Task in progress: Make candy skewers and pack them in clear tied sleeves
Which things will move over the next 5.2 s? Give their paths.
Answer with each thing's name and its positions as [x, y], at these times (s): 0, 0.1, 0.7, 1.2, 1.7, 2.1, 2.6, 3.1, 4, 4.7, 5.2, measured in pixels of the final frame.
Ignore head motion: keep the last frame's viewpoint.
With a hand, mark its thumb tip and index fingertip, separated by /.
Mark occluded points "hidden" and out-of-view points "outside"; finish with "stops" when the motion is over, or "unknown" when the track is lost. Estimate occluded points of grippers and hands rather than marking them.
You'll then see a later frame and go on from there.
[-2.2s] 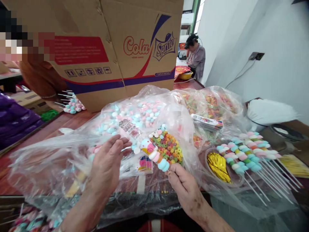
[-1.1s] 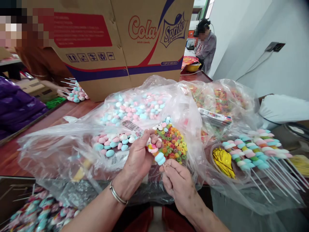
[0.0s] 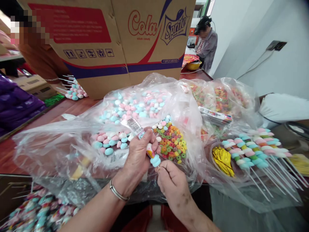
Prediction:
pastel marshmallow candy skewer: [151, 154] [153, 151] [149, 148] [150, 146] [149, 147] [151, 144] [150, 145] [150, 146] [147, 141] [146, 135] [144, 139]
clear printed candy sleeve: [140, 133] [145, 132] [141, 138] [138, 131] [137, 132] [142, 135] [142, 137] [142, 139] [144, 136] [143, 130] [141, 135]
left hand: [156, 131]/[153, 132] [162, 137]/[158, 134] [140, 120]/[143, 121] [148, 124]/[149, 127] [149, 125]/[147, 131] [146, 123]/[147, 129] [141, 122]/[142, 127] [144, 124]/[145, 130] [152, 126]/[149, 133] [160, 137]/[166, 144] [162, 145]/[167, 138]
right hand: [159, 167]/[156, 175] [161, 166]/[157, 171] [164, 164]/[162, 171] [163, 159]/[160, 167] [163, 160]/[159, 162] [162, 155]/[160, 163] [165, 158]/[161, 160] [163, 158]/[160, 161] [163, 160]/[160, 162] [163, 156]/[156, 154] [161, 154]/[154, 141]

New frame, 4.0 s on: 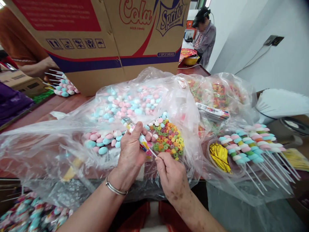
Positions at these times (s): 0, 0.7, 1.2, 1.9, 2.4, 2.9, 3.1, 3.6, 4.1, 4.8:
pastel marshmallow candy skewer: [142, 140] [141, 133] [139, 138] [141, 171] [151, 164] [159, 158] [162, 161] [163, 164] [171, 169] [160, 171]
clear printed candy sleeve: [138, 135] [138, 128] [135, 134] [138, 173] [149, 166] [157, 160] [160, 164] [161, 167] [169, 174] [158, 174]
gold twist tie: hidden hidden hidden hidden hidden hidden hidden hidden [183, 147] [170, 152]
left hand: [147, 123]/[144, 131] [155, 135]/[162, 143] [157, 144]/[163, 136] [163, 162]/[164, 169] unknown
right hand: [159, 159]/[155, 161] [159, 155]/[151, 153] [156, 153]/[149, 140] [165, 162]/[157, 149] [168, 163]/[170, 163] [223, 142]/[216, 143] [226, 154]/[221, 155] [229, 149]/[223, 150] [185, 150]/[181, 152] [174, 153]/[173, 157]

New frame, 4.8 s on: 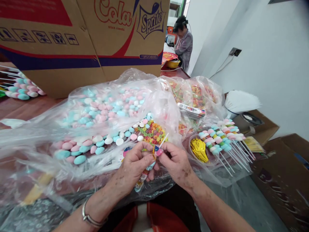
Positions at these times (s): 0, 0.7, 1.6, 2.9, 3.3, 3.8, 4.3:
pastel marshmallow candy skewer: [146, 172] [132, 180] [136, 140] hidden hidden hidden hidden
clear printed candy sleeve: [144, 176] [129, 182] [137, 135] hidden hidden hidden hidden
gold twist tie: [154, 152] hidden [132, 154] hidden hidden hidden hidden
clear printed candy sleeve: hidden hidden hidden [109, 165] [109, 165] [120, 159] [125, 160]
left hand: [158, 155]/[154, 155] [151, 181]/[155, 183] [116, 136]/[136, 142] unknown
right hand: [159, 153]/[158, 156] [154, 176]/[146, 174] [141, 151]/[137, 155] [146, 178]/[145, 187] [144, 180]/[143, 190] [144, 174]/[143, 182] [139, 161]/[141, 165]

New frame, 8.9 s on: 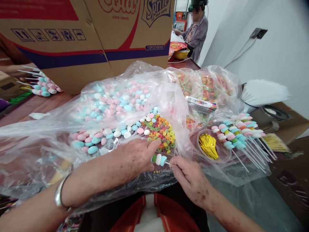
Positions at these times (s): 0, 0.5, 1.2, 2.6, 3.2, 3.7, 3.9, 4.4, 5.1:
pastel marshmallow skewer with green ring: [154, 158] [146, 142] [146, 138] [147, 140] [140, 133] [142, 133] [137, 131] [140, 143] [142, 172]
clear printed candy sleeve: [118, 145] [125, 128] [131, 121] [140, 131] [136, 126] [139, 128] [134, 128] [136, 142] [139, 174]
left hand: [156, 164]/[164, 150] [121, 132]/[121, 133] [140, 115]/[142, 117] [150, 124]/[149, 126] [153, 126]/[149, 134] [155, 132]/[161, 141] [152, 131]/[160, 136] [155, 155]/[159, 135] [164, 166]/[160, 174]
right hand: [174, 165]/[172, 173] [166, 159]/[165, 166] [163, 157]/[159, 161] [159, 152]/[155, 153] [156, 154]/[154, 163] [159, 153]/[156, 159] [158, 150]/[156, 136] [162, 147]/[157, 149] [164, 159]/[164, 161]

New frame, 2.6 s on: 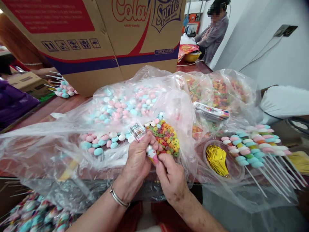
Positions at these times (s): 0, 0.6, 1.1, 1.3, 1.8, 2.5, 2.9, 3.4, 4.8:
pastel marshmallow skewer with green ring: [149, 148] [143, 141] [145, 140] [140, 139] [142, 151] [142, 182] [148, 181] [155, 180] [179, 181]
clear printed candy sleeve: [143, 139] [139, 134] [142, 135] [137, 135] [137, 150] [139, 184] [144, 184] [152, 184] [177, 184]
left hand: [153, 132]/[152, 134] [155, 135]/[152, 142] [158, 141]/[163, 151] [154, 139]/[162, 146] [156, 167]/[162, 145] [164, 179]/[160, 187] unknown
right hand: [161, 163]/[157, 162] [158, 164]/[155, 173] [161, 163]/[157, 169] [160, 160]/[159, 145] [164, 159]/[158, 159] [165, 171]/[166, 172] [176, 177]/[179, 182] [216, 153]/[209, 152] [192, 151]/[194, 151]

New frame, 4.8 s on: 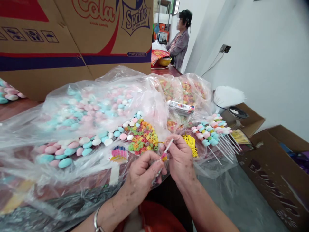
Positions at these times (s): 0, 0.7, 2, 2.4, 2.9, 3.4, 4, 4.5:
pastel marshmallow skewer with green ring: [157, 169] [140, 168] [130, 180] [132, 175] [135, 170] [133, 140] [107, 148] hidden
clear printed candy sleeve: [156, 171] [138, 172] [126, 181] [130, 178] [134, 174] [136, 137] [106, 141] hidden
gold twist tie: [163, 153] [151, 152] [151, 158] [151, 149] hidden hidden [108, 171] hidden
left hand: [163, 161]/[159, 168] [153, 147]/[148, 152] [149, 174]/[154, 177] [149, 154]/[152, 153] [148, 141]/[143, 147] [125, 145]/[131, 139] [110, 143]/[122, 146] unknown
right hand: [166, 141]/[169, 141] [155, 152]/[152, 156] [158, 169]/[152, 173] [156, 147]/[153, 151] [147, 154]/[141, 151] [144, 139]/[143, 144] [119, 164]/[119, 175] [120, 196]/[118, 204]

